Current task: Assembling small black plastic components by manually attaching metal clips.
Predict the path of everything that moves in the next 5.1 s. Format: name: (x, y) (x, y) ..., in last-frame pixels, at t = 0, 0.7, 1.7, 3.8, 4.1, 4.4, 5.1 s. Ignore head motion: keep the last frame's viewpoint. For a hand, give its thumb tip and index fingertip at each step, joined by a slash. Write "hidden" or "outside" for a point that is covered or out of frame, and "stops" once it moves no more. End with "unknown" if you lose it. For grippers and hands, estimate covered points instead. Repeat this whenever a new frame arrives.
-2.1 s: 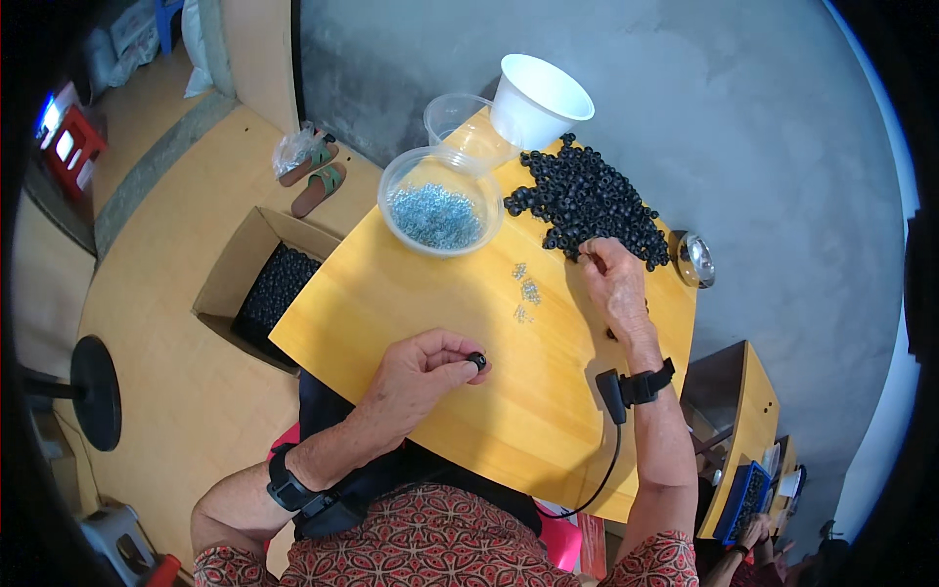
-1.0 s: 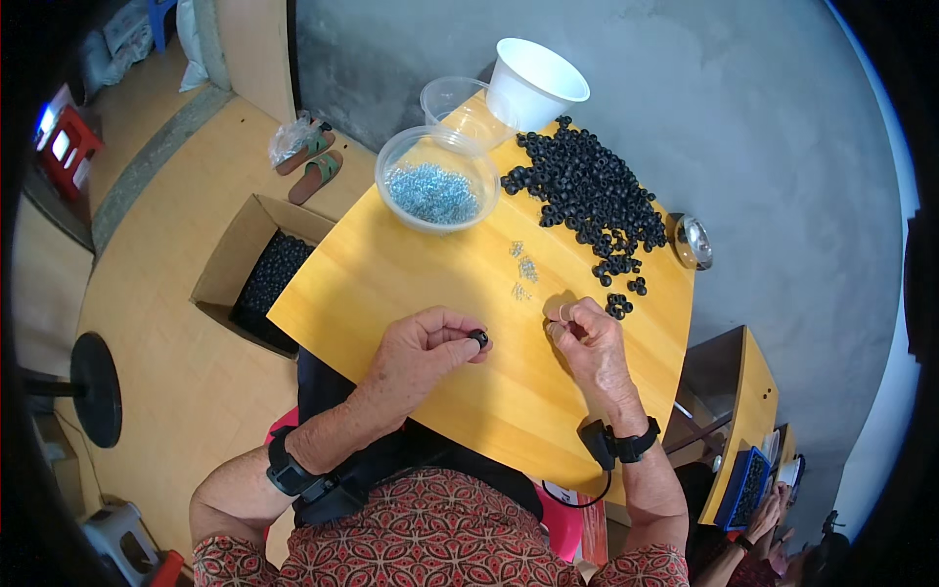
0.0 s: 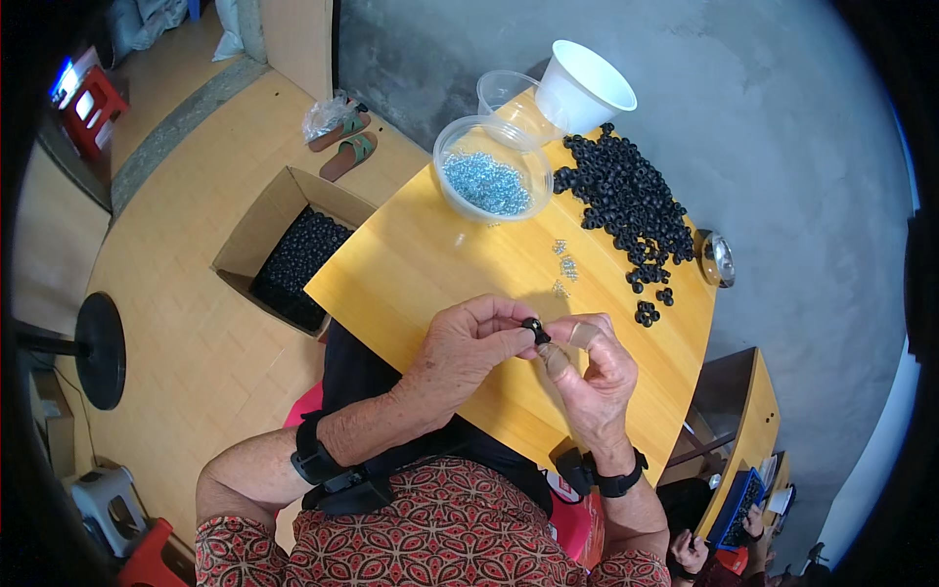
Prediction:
round black plastic housing: (531, 326) (531, 322) (536, 330) (537, 329) (530, 332) (532, 339) (472, 231)
left hand: (529, 335)/(532, 323) (530, 334)/(529, 313) (535, 342)/(542, 321) (529, 335)/(538, 320) (528, 344)/(536, 335) (530, 354)/(531, 348) (466, 243)/(470, 226)
right hand: (544, 353)/(551, 338) (536, 351)/(552, 337) (549, 344)/(558, 324) (539, 346)/(552, 328) (532, 354)/(547, 336) (533, 358)/(550, 349) (572, 327)/(582, 305)

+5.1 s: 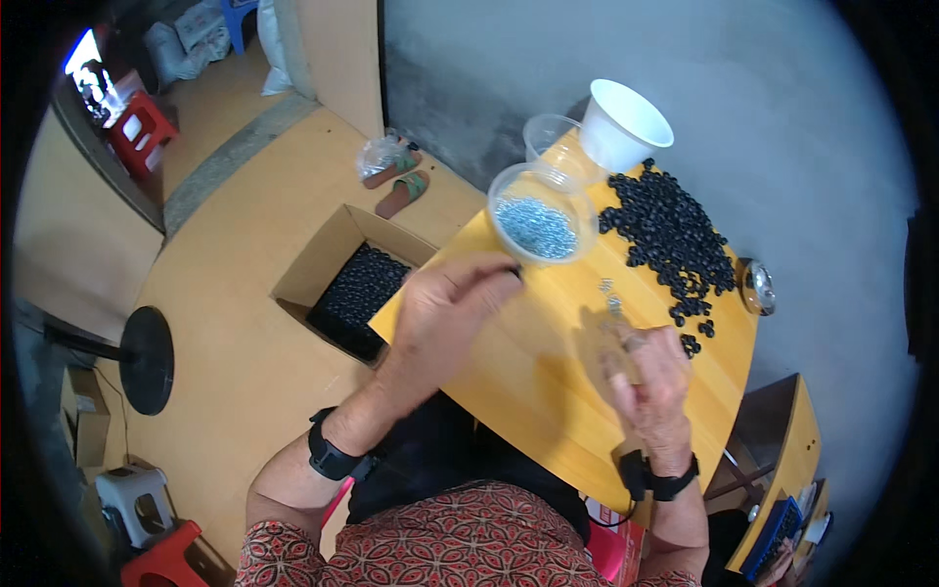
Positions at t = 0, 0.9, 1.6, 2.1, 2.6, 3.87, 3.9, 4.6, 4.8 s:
round black plastic housing: hidden (620, 263) (617, 335) (593, 354) (580, 364) (586, 374) stops
left hand: (510, 284)/(514, 268) (543, 351)/(551, 341) (613, 345)/(614, 325) (589, 360)/(593, 349) (574, 373)/(578, 359) (576, 377)/(585, 366) (577, 378)/(588, 367) (575, 382)/(575, 371) (577, 383)/(578, 374)
right hand: (608, 358)/(618, 337) (628, 272)/(626, 266) (617, 353)/(628, 332) (605, 372)/(609, 359) (593, 376)/(592, 368) (604, 380)/(609, 373) (609, 381)/(614, 375) (594, 395)/(606, 380) (595, 396)/(607, 383)

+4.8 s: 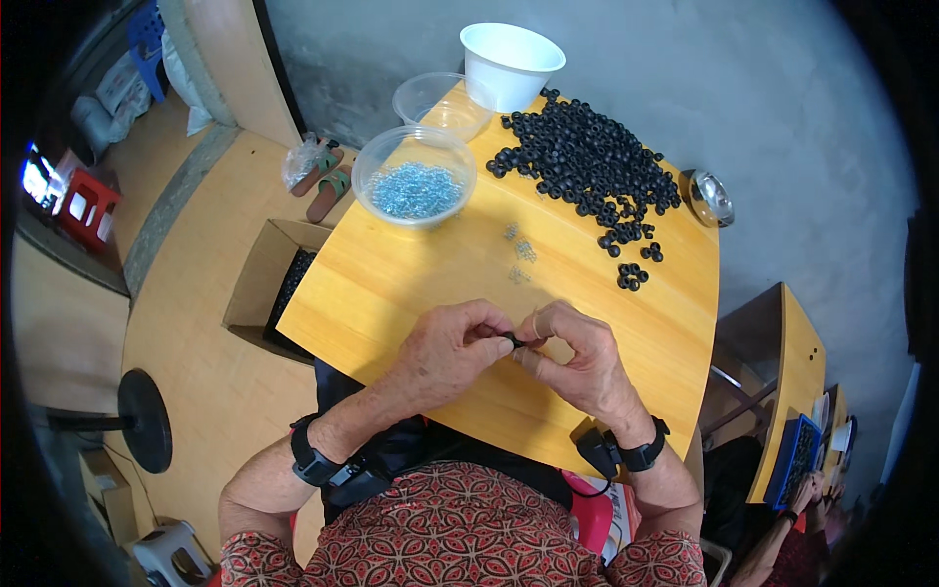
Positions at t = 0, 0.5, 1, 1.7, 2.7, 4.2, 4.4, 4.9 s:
round black plastic housing: (509, 338) (508, 360) (476, 345) (474, 333) (484, 334) (482, 327) stops
small black plastic insert: (519, 343) (519, 366) (561, 311) hidden (530, 280) (530, 298) (502, 321) (489, 329)
small metal spring clip: hidden hidden hidden (523, 272) (487, 337) hidden hidden hidden
left hand: (501, 345)/(504, 334) (504, 371)/(510, 357) (470, 347)/(477, 342) (470, 337)/(478, 326) (481, 345)/(489, 324) (475, 336)/(484, 320) stops
right hand: (524, 356)/(532, 339) (522, 376)/(532, 361) (573, 322)/(582, 317) (538, 282)/(539, 271) (504, 346)/(505, 340) (548, 309)/(546, 299) (522, 335)/(515, 320) (504, 342)/(504, 329)

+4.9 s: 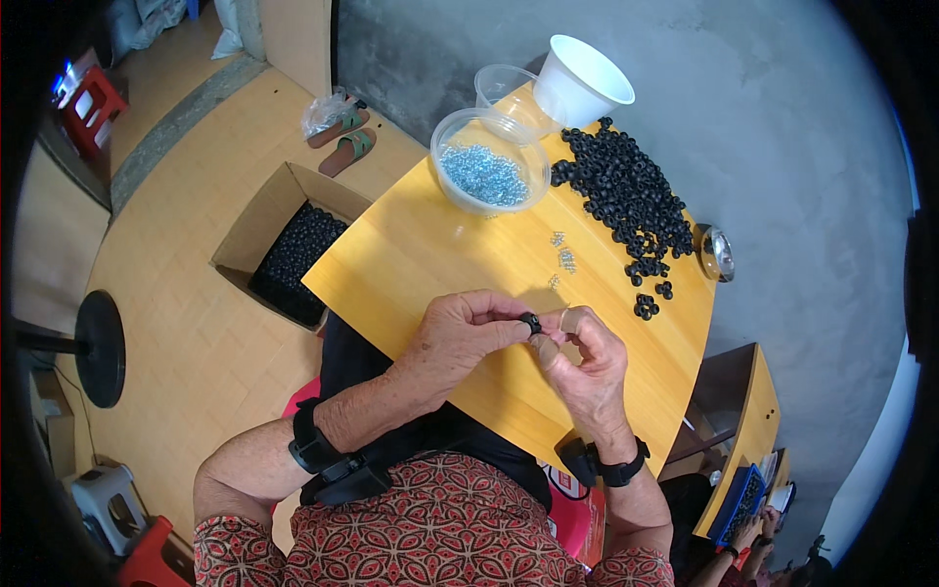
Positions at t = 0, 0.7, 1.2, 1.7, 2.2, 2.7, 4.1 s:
small black plastic insert: (537, 329) (556, 332) (562, 336) (536, 341) (550, 334) (549, 332) hidden
right hand: (538, 343)/(544, 331) (559, 345)/(564, 333) (560, 347)/(574, 340) (529, 355)/(547, 343) (548, 350)/(557, 338) (563, 347)/(563, 333) (560, 353)/(548, 335)

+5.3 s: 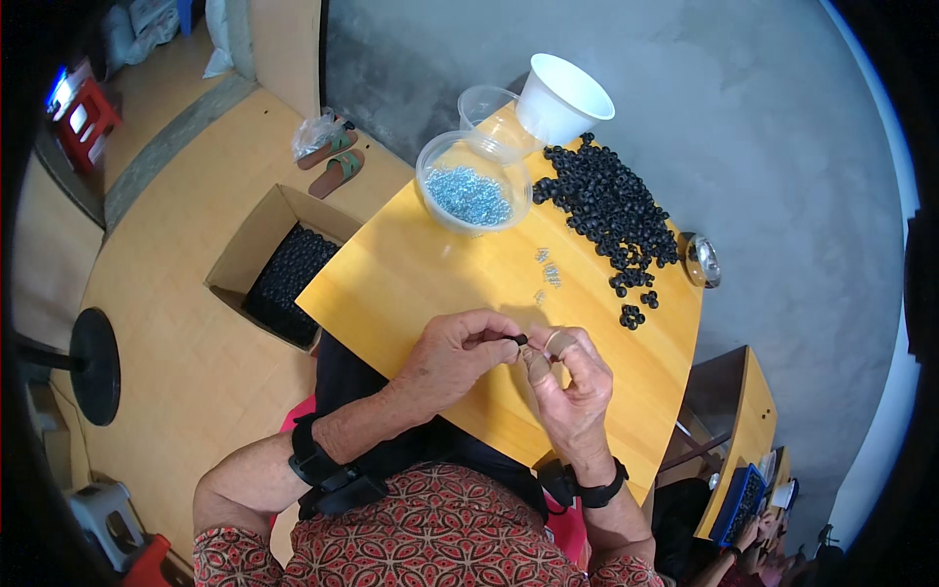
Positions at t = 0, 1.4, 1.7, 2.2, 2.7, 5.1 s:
round black plastic housing: (514, 339) (517, 345) (523, 347) (530, 359) (525, 352) (520, 348)
small black plastic insert: (522, 339) (530, 353) (531, 353) (537, 359) (542, 348) (527, 350)
right hand: (528, 363)/(532, 339) (543, 367)/(546, 354) (531, 365)/(543, 350) (548, 368)/(542, 352) (543, 361)/(550, 350) (527, 370)/(535, 350)

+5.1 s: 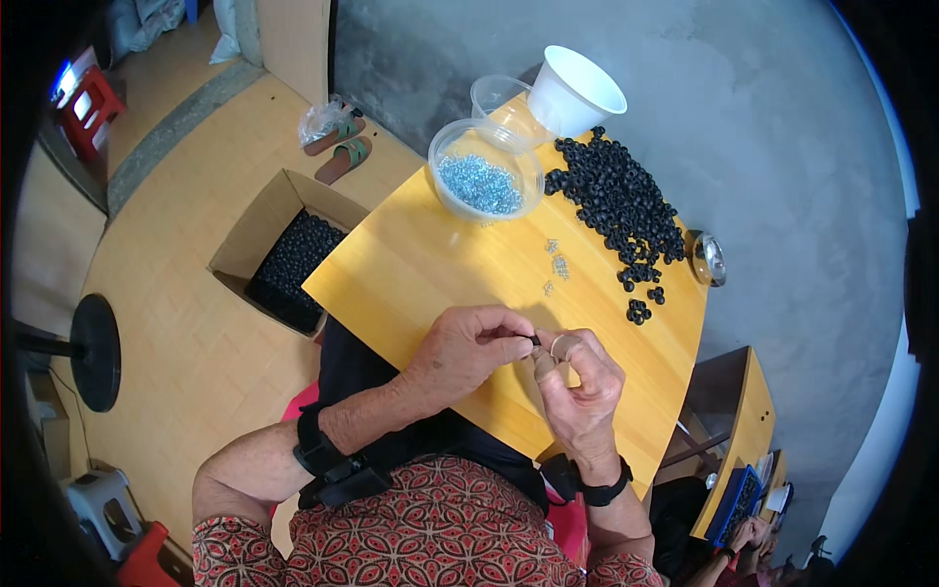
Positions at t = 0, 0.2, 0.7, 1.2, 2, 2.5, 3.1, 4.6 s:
left hand: (522, 349)/(529, 339) (520, 340)/(526, 330) (524, 341)/(529, 330) (521, 348)/(522, 337) (519, 346)/(518, 339) (524, 345)/(529, 339) (522, 349)/(529, 338) (516, 338)/(524, 320)

